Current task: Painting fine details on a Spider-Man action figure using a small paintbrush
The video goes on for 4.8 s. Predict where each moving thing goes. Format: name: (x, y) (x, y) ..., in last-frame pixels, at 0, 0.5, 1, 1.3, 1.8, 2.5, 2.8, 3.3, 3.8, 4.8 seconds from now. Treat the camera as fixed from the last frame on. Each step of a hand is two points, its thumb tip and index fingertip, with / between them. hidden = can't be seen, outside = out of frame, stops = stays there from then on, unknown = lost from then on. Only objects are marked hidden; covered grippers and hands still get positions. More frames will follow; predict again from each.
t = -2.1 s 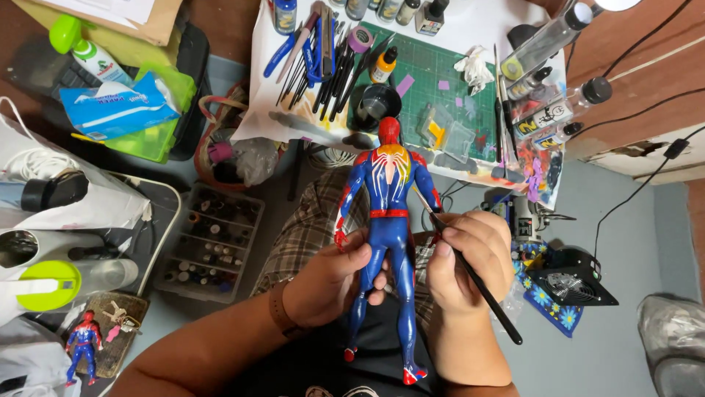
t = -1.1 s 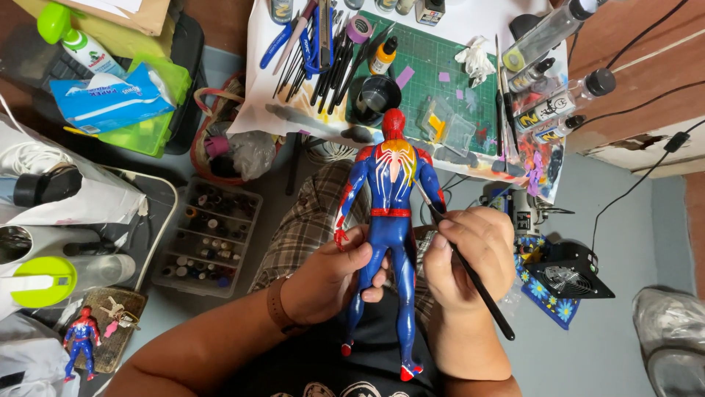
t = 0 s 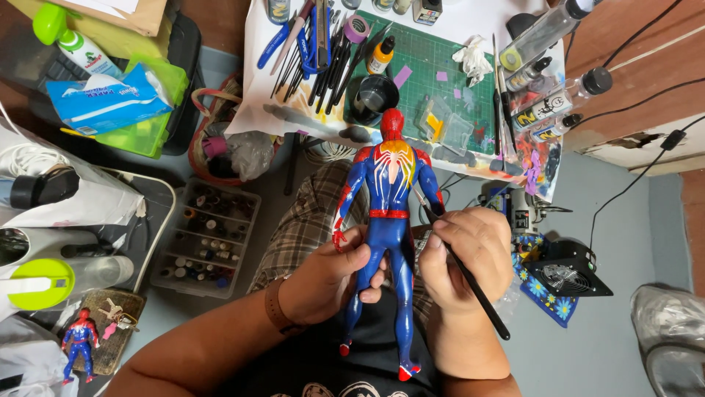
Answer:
long black paintbrush: (463, 269) (465, 272) (466, 273) (466, 273) (466, 274) (467, 274) (467, 274) (469, 277) (510, 256) (508, 252)
right hand: (436, 234)/(439, 232) (436, 238)/(438, 236) (436, 238)/(437, 238) (436, 241)/(437, 239) (436, 243)/(437, 241) (435, 244)/(438, 242) (435, 245)/(437, 241) (435, 249)/(436, 244) (465, 236)/(468, 234) (455, 228)/(457, 230)

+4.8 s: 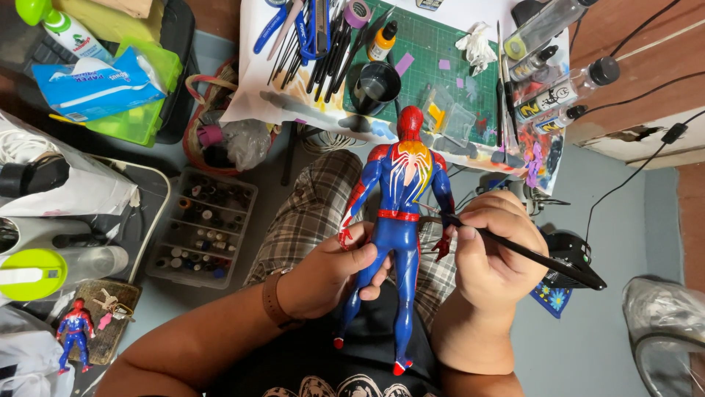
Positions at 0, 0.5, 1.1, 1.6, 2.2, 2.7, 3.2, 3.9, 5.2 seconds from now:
large red and blue Spider-Man action figure: (398, 223) (397, 222) (396, 222) (397, 222) (395, 222) (395, 221) (370, 193) (370, 192) (389, 210)
long black paintbrush: (513, 247) (515, 246) (512, 245) (512, 246) (507, 255) (506, 259) (518, 129) (549, 147) (486, 272)
left hand: (379, 251)/(392, 245) (378, 250)/(392, 243) (378, 249)/(391, 244) (378, 250)/(391, 243) (377, 250)/(391, 243) (378, 248)/(390, 243) (356, 220)/(362, 224) (353, 218)/(361, 230) (371, 238)/(386, 232)
right hand: (459, 221)/(461, 224) (458, 218)/(460, 223) (460, 219)/(462, 222) (463, 217)/(464, 220) (459, 224)/(463, 227) (460, 225)/(459, 228) (491, 125)/(484, 125) (517, 137)/(520, 133) (452, 235)/(457, 232)

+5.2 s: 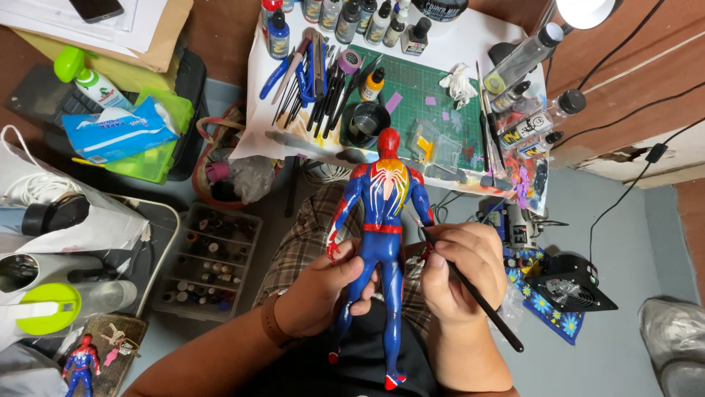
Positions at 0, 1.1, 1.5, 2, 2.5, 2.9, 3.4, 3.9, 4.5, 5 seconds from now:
large red and blue Spider-Man action figure: (382, 235) (383, 237) (383, 237) (383, 238) (383, 237) (383, 237) (385, 239) (383, 238) (366, 223) (360, 216)
long black paintbrush: (468, 287) (466, 287) (462, 288) (466, 291) (463, 288) (462, 289) (466, 289) (464, 293) (511, 174) (481, 136)
left hand: (366, 262)/(380, 256) (368, 265)/(381, 261) (368, 265)/(382, 258) (368, 264)/(381, 259) (367, 264)/(380, 260) (368, 264)/(381, 258) (369, 264)/(381, 260) (368, 266)/(381, 259) (356, 253)/(336, 251) (351, 243)/(354, 245)
right hand: (435, 254)/(441, 251) (434, 254)/(440, 252) (429, 255)/(434, 255) (431, 260)/(438, 257) (429, 258)/(433, 256) (427, 260)/(433, 258) (434, 256)/(440, 256) (428, 263)/(433, 261) (487, 164)/(488, 163) (454, 138)/(451, 141)

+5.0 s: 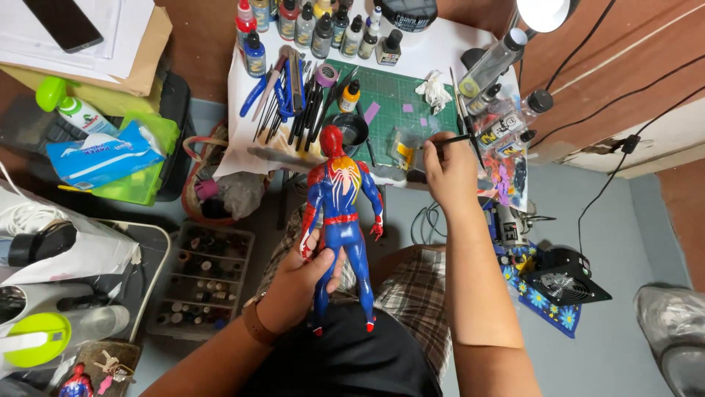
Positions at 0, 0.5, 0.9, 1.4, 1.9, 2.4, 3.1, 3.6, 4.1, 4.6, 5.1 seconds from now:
large red and blue Spider-Man action figure: (343, 225) (344, 226) (354, 228) (370, 248) (372, 253) stops
long black paintbrush: (456, 139) (459, 134) (495, 245) (474, 285) (454, 293) (451, 295) (452, 297) (455, 298) stops
left hand: (335, 252)/(339, 253) (336, 251)/(343, 248) (344, 259)/(355, 246) (360, 286)/(363, 281) (362, 293)/(371, 283) stops
right hand: (430, 143)/(428, 146) (441, 138)/(439, 141) (457, 234)/(458, 225) (436, 267)/(437, 261) (418, 272)/(425, 267) (414, 274)/(420, 269) (416, 274)/(423, 268) stops

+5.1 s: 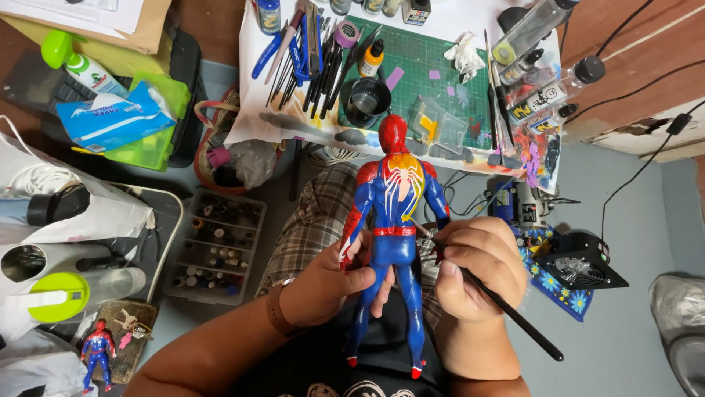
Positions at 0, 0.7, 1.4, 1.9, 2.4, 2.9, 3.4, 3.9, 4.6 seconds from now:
large red and blue Spider-Man action figure: (393, 237) (393, 238) (351, 196) (357, 194) (380, 194) (397, 205) (395, 212) stops
long black paintbrush: (485, 289) (487, 291) (489, 115) (482, 97) (559, 251) (483, 308) (456, 293) (452, 290) (449, 289)
left hand: (380, 276)/(389, 266) (379, 277)/(388, 269) (349, 230)/(350, 221) (358, 224)/(362, 203) (386, 236)/(389, 199) (409, 246)/(407, 209) (416, 254)/(408, 222) stops
right hand: (445, 260)/(451, 254) (447, 259)/(453, 253) (470, 116)/(470, 119) (461, 105)/(460, 109) (503, 226)/(508, 213) (458, 296)/(467, 281) (429, 277)/(449, 271) (423, 269)/(440, 261) (417, 263)/(433, 256)

